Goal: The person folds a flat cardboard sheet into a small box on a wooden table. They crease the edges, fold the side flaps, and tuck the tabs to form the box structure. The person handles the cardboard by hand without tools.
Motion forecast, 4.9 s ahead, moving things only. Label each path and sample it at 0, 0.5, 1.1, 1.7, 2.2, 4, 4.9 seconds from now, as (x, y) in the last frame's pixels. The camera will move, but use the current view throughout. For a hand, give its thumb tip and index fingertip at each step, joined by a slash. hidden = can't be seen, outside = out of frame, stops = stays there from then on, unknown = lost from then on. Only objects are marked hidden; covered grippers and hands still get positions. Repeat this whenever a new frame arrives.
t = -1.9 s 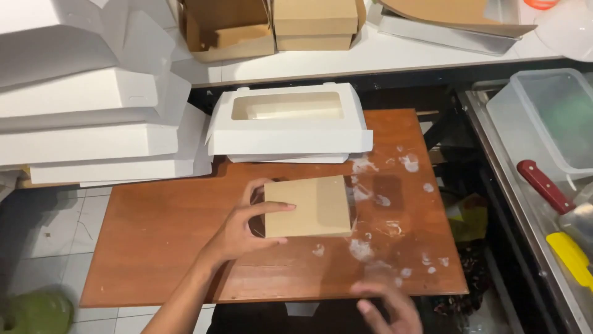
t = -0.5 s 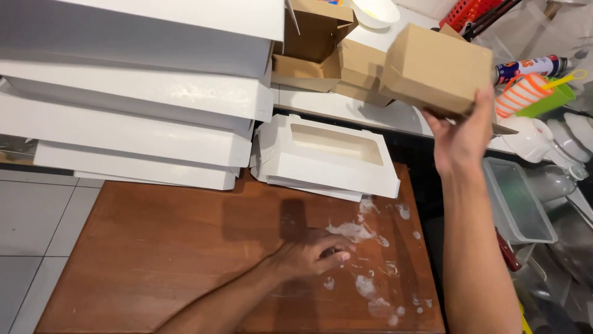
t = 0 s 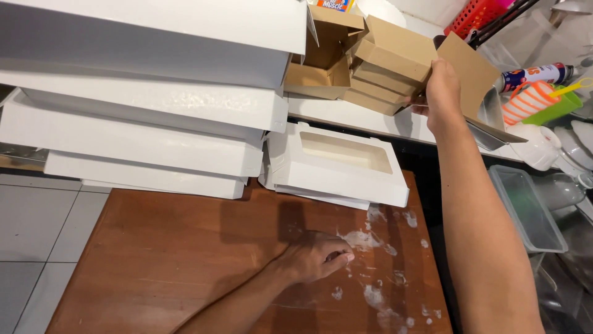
brown die-cut cardboard sheet: (471, 82) (471, 82) (485, 98) (484, 92) (486, 90) (334, 286) (321, 247)
left hand: (351, 256)/(346, 260) (350, 256)/(346, 259) (349, 258)/(341, 268) (347, 254)/(329, 264) (345, 252)/(330, 263) (310, 232)/(318, 238) (292, 203)/(273, 190)
right hand: (438, 68)/(425, 68) (480, 83)/(470, 86) (478, 129)/(466, 127) (484, 120)/(484, 117) (482, 121)/(481, 122) outside (329, 305)/(304, 299)

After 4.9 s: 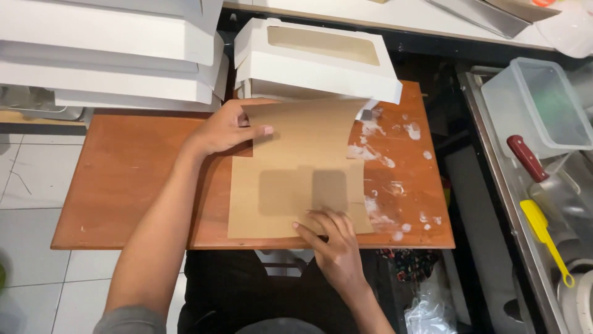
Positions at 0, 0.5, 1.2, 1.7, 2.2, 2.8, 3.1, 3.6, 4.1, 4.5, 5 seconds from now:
brown die-cut cardboard sheet: (301, 167) (296, 168) (308, 177) (316, 173) (313, 178) stops
left hand: (275, 130)/(253, 117) (268, 135)/(268, 132) (275, 148)/(269, 150) (281, 134)/(253, 158) (316, 209)/(327, 192) (317, 209)/(327, 193) (316, 198)/(325, 179) (325, 207)/(325, 192) (329, 212)/(334, 185) (332, 212)/(336, 178) (332, 213)/(347, 190)
right hand: (323, 230)/(296, 224) (337, 220)/(331, 211) (378, 200)/(392, 176) (358, 200)/(364, 192) (363, 194)/(377, 183) (348, 209)/(357, 188) (314, 214)/(331, 190) (337, 204)/(335, 187) (337, 204)/(341, 183) (340, 222)/(342, 199) (340, 226)/(345, 202)

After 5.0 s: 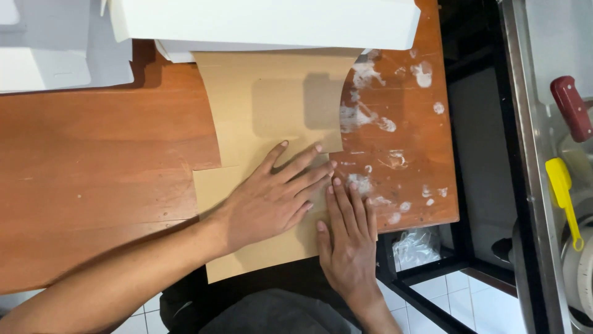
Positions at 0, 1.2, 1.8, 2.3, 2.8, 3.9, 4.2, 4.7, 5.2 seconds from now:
brown die-cut cardboard sheet: (280, 158) (299, 158) (291, 156) (288, 149) (294, 147) (294, 150) (287, 144) (284, 149) (294, 147)
left hand: (311, 206)/(330, 173) (238, 225)/(218, 189) (231, 238)/(223, 187) (222, 244)/(223, 205) (209, 229)/(219, 201) (214, 227)/(215, 197) (221, 224)/(210, 212) (221, 221)/(216, 224) (221, 224)/(218, 229)
right hand: (322, 221)/(328, 188) (321, 191)/(324, 175) (317, 193)/(318, 173) (316, 192)/(316, 173) (318, 191)/(318, 172) (314, 193)/(303, 177) (233, 223)/(211, 204) (233, 226)/(210, 209) (244, 230)/(222, 217)

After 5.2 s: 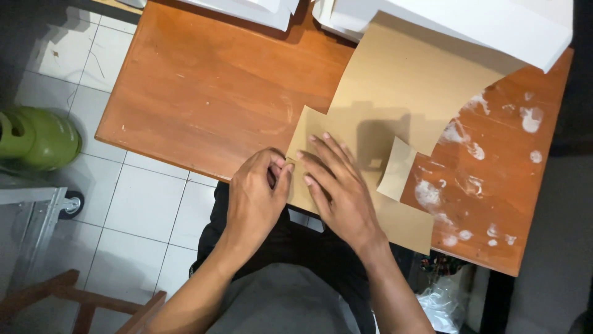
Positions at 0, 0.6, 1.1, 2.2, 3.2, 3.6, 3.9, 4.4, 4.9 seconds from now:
brown die-cut cardboard sheet: (382, 125) (403, 144) (395, 150) (404, 153) (404, 154) (401, 146) (395, 137) (391, 141) (395, 144)
left hand: (289, 167)/(285, 171) (327, 163)/(324, 136) (356, 210)/(364, 180) (354, 183)/(371, 156) (354, 194)/(367, 167) (355, 197)/(357, 163) (355, 165)/(358, 148) (355, 180)/(354, 149) (358, 179)/(352, 151)
right hand: (306, 181)/(295, 160) (379, 200)/(386, 174) (374, 200)/(384, 174) (400, 200)/(417, 181) (387, 226)/(419, 193) (409, 208)/(422, 182) (411, 186)/(427, 167) (408, 188)/(421, 161) (405, 207)/(416, 185)

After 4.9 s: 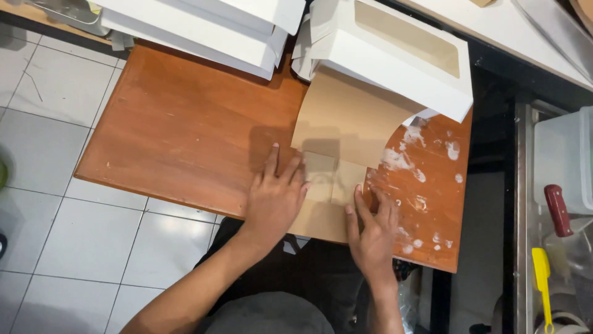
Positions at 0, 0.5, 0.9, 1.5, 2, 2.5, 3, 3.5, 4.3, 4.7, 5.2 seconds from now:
brown die-cut cardboard sheet: (338, 153) (337, 154) (327, 161) (321, 175) (322, 165) (322, 175) (346, 176) (336, 179) (348, 180) (339, 186) (328, 191)
left hand: (310, 184)/(303, 160) (301, 185)/(299, 160) (291, 177)/(276, 129) (292, 147)/(299, 132) (290, 157)/(288, 142) (307, 146)/(314, 134) (341, 198)/(327, 158) (332, 194)/(327, 157) (322, 187)/(333, 162) (313, 201)/(322, 172) (315, 117)/(317, 81)
right hand: (350, 206)/(357, 186) (333, 212)/(349, 191) (321, 226)/(325, 198) (321, 226)/(327, 196) (356, 191)/(372, 173) (362, 177)/(366, 175) (377, 199)/(378, 197) (373, 208)/(379, 194) (398, 208)/(404, 201) (412, 200)/(426, 194) (377, 133)/(381, 122)

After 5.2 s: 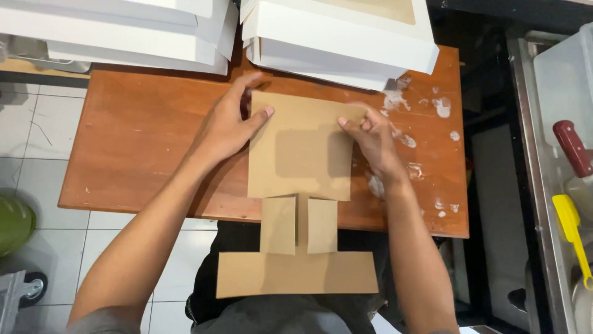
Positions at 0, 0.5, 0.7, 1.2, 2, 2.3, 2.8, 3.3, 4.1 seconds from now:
brown die-cut cardboard sheet: (300, 190) (300, 182) (302, 184) (300, 185) (284, 186) (275, 192) (279, 190) (276, 196) (283, 197)
left hand: (268, 118)/(263, 80) (260, 87)/(273, 79) (252, 91)/(272, 81) (271, 97)/(280, 83) (269, 96)/(277, 84) (273, 101)/(283, 89) (274, 102)/(283, 89) (275, 105)/(285, 94) (276, 106)/(285, 95)
right hand: (341, 120)/(345, 107) (337, 98)/(335, 95) (340, 99)/(335, 88) (337, 98)/(330, 85) (343, 111)/(326, 98) (335, 136)/(322, 123) (340, 118)/(333, 116) (346, 133)/(343, 118) (345, 128)/(347, 113)

